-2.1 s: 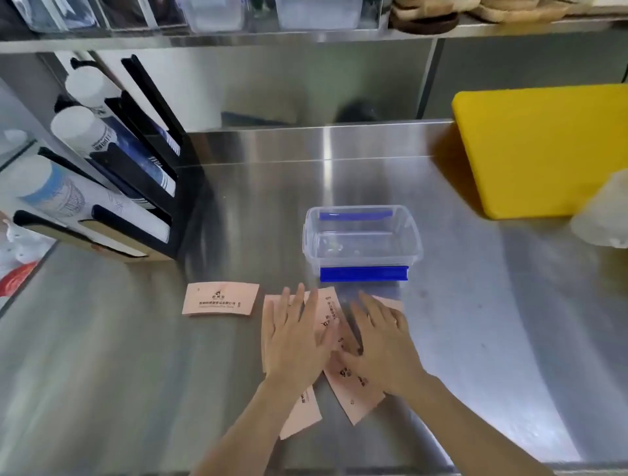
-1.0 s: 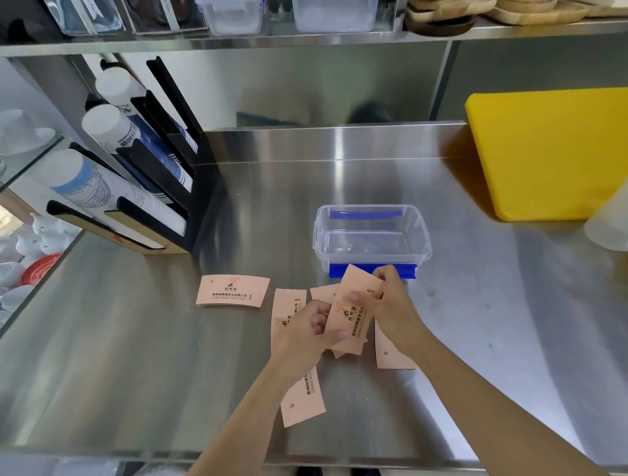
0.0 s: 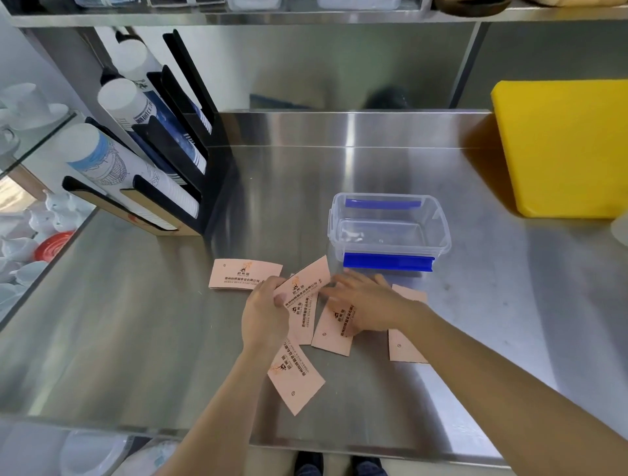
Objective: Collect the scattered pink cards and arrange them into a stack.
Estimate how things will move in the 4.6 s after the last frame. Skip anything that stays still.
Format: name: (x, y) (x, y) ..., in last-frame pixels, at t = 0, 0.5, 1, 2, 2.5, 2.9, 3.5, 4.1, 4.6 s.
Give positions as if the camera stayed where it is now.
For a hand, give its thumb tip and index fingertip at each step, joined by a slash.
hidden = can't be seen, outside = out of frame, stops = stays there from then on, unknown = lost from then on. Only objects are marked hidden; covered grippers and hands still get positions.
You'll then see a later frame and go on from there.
pink card: (303, 284) (319, 282) (343, 289) (349, 277) hidden hidden hidden hidden hidden
pink card: (336, 325) (337, 295) (347, 295) (342, 293) hidden hidden hidden hidden hidden
pink card: (407, 331) (407, 331) (407, 331) (391, 286) (367, 290) (364, 284) (376, 271) hidden hidden
pink card: (303, 319) (303, 319) (303, 319) (303, 319) (303, 319) (305, 300) (320, 296) (375, 277) (357, 268)
pink card: (293, 375) (293, 375) (293, 375) (293, 375) (293, 375) (293, 375) (293, 375) (293, 375) (309, 365)
left hand: (275, 298)/(289, 283) (290, 288)/(307, 281) (327, 296)/(327, 290) (333, 284)/(338, 281) (325, 292)/(340, 284) (311, 298)/(281, 287) (294, 300)/(295, 303) (339, 288)/(323, 273) (312, 350)/(297, 303)
right hand: (347, 330)/(318, 288) (354, 283)/(356, 280) (361, 290)/(372, 284) (400, 288)/(405, 278) (383, 292)/(390, 261) (386, 288)/(385, 282) (394, 282)/(394, 275) (373, 285)/(368, 285) (361, 289)/(363, 278)

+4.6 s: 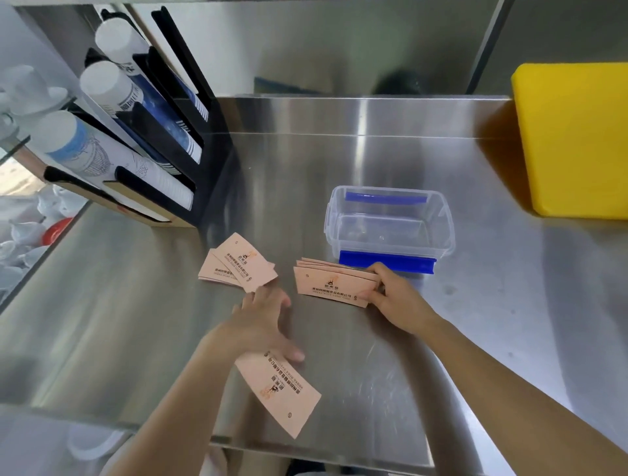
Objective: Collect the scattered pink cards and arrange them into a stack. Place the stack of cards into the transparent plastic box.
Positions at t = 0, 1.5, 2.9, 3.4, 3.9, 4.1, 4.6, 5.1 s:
pink card: (279, 390) (334, 303) (262, 268) (227, 250) (218, 255) (207, 260) (201, 256) (214, 258)
small pile of pink cards: (237, 264) (237, 264) (237, 264) (237, 264) (209, 270) (197, 274) (203, 244) (215, 245)
left hand: (301, 354)/(288, 302) (337, 313)/(336, 315) (250, 259)/(238, 241) (231, 248)/(226, 235) (234, 257)/(219, 250) (226, 267)/(228, 255) (209, 227)/(216, 238) (226, 245)/(221, 232)
right hand: (357, 290)/(359, 280) (355, 302)/(360, 296) (286, 276)/(302, 264) (248, 261)/(276, 259) (230, 288)/(268, 264) (230, 296)/(253, 275) (250, 273)/(253, 250) (252, 270)/(276, 236)

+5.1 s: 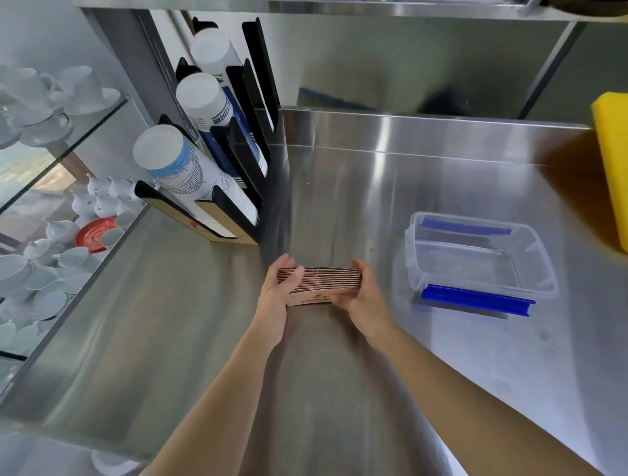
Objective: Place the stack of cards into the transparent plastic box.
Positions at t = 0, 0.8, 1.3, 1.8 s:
pink card: (319, 292) (318, 290) (367, 244) (474, 231)
small pile of pink cards: (319, 278) (318, 276) (377, 223) hidden
left hand: (304, 270)/(296, 254) (302, 295)/(293, 272) (341, 254)/(334, 226) (440, 236)/(444, 231)
right hand: (325, 297)/(348, 260) (335, 293)/(345, 269) (386, 250)/(402, 226) (494, 238)/(500, 230)

